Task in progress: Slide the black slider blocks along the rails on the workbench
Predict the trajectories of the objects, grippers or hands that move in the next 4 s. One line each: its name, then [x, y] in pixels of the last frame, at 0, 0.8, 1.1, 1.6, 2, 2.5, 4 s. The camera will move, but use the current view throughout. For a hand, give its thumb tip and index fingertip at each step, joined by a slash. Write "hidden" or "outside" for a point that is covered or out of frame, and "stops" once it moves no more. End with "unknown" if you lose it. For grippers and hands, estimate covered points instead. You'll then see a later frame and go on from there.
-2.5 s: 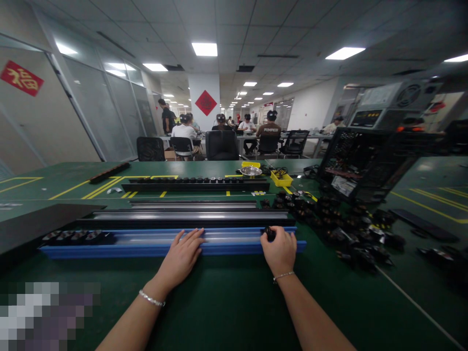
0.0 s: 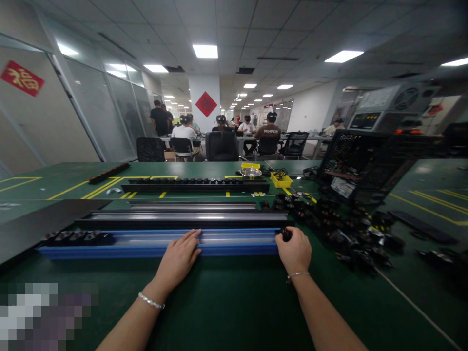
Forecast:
black slider block: [286, 235] [292, 234] [295, 234] [298, 234] [302, 234] [312, 232] hidden
left hand: [199, 250]/[200, 246] [199, 249]/[201, 245] [199, 249]/[201, 245] [199, 249]/[200, 245] [199, 249]/[201, 244] [199, 250]/[200, 247] [116, 232]/[95, 233]
right hand: [282, 234]/[286, 230] [288, 234]/[292, 229] [291, 234]/[294, 229] [294, 234]/[297, 229] [297, 234]/[300, 228] [306, 231]/[309, 227] [285, 233]/[282, 225]

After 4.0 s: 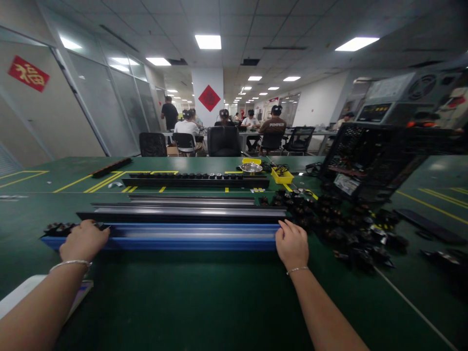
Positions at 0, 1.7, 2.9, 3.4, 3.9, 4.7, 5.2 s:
black slider block: [102, 228] [129, 229] hidden [146, 230] [154, 230] [168, 230] [172, 231]
left hand: [114, 224]/[93, 225] [138, 223]/[124, 221] unknown

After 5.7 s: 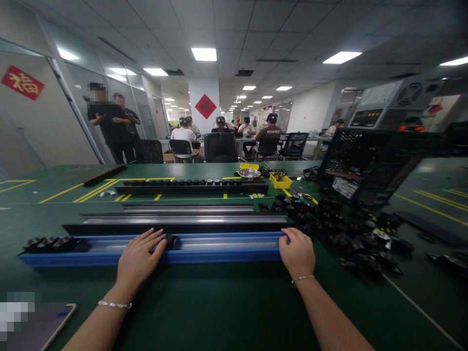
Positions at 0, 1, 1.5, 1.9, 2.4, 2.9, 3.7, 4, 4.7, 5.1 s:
black slider block: [172, 242] [184, 242] [192, 241] [192, 242] [198, 241] [204, 240] [213, 241] [216, 241] [219, 240] [220, 239]
left hand: [166, 242]/[165, 237] [182, 249]/[181, 233] [191, 255]/[190, 233] [192, 252]/[187, 239] [193, 251]/[191, 245] [197, 257]/[199, 246] [203, 263]/[208, 245] [205, 264]/[210, 244] stops
right hand: [286, 236]/[282, 230] [286, 236]/[283, 230] [286, 237]/[282, 230] [286, 236]/[282, 230] [286, 237]/[282, 230] [285, 237]/[282, 230] [286, 237]/[282, 230] [281, 236]/[278, 227] [227, 247]/[228, 233] [217, 242]/[223, 234]

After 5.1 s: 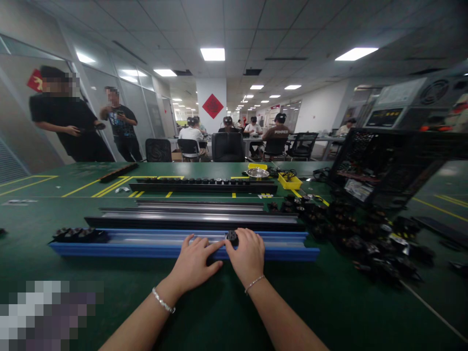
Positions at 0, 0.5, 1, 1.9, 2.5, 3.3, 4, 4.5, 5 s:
black slider block: [232, 237] [235, 237] [238, 237] [246, 237] [248, 237] [256, 237] [265, 237] [271, 237] [278, 237]
right hand: [229, 240]/[234, 232] [234, 239]/[237, 231] [237, 239]/[241, 231] [246, 238]/[249, 231] [247, 238]/[250, 231] [256, 239]/[258, 232] [264, 239]/[267, 232] [270, 239]/[273, 233] [276, 239]/[279, 234]

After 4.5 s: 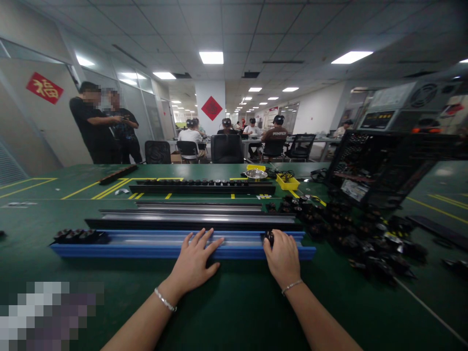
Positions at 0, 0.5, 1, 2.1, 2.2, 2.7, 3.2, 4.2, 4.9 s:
black slider block: [269, 237] [275, 236] [281, 237] [292, 237] [293, 237] [299, 237] [301, 237] [312, 236] [328, 243]
right hand: [267, 239]/[271, 232] [274, 239]/[276, 234] [281, 238]/[281, 237] [291, 238]/[292, 237] [293, 238]/[293, 236] [298, 237]/[298, 234] [299, 236]/[300, 234] [308, 237]/[308, 235] [321, 244]/[326, 241]

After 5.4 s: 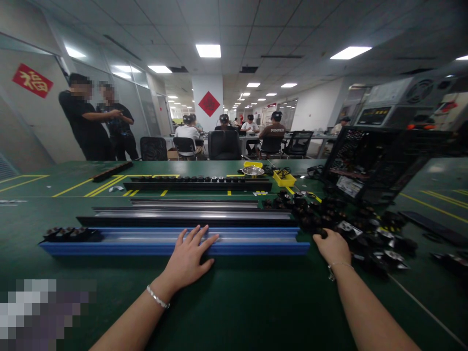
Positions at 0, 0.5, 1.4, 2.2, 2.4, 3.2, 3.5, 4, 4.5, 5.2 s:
black slider block: [90, 235] [90, 235] [91, 234] [89, 234] [96, 234] [100, 235] [105, 234] [111, 235] [120, 234] [131, 234]
left hand: [210, 259]/[218, 236] [209, 253]/[213, 232] [107, 234]/[98, 230] [98, 231]/[70, 232] [101, 228]/[88, 230] [108, 228]/[93, 230] [113, 227]/[95, 228] [121, 227]/[102, 227] [129, 227]/[111, 226] [139, 227]/[122, 227]
right hand: [318, 234]/[321, 231] [325, 233]/[326, 224] [276, 235]/[271, 225] stops

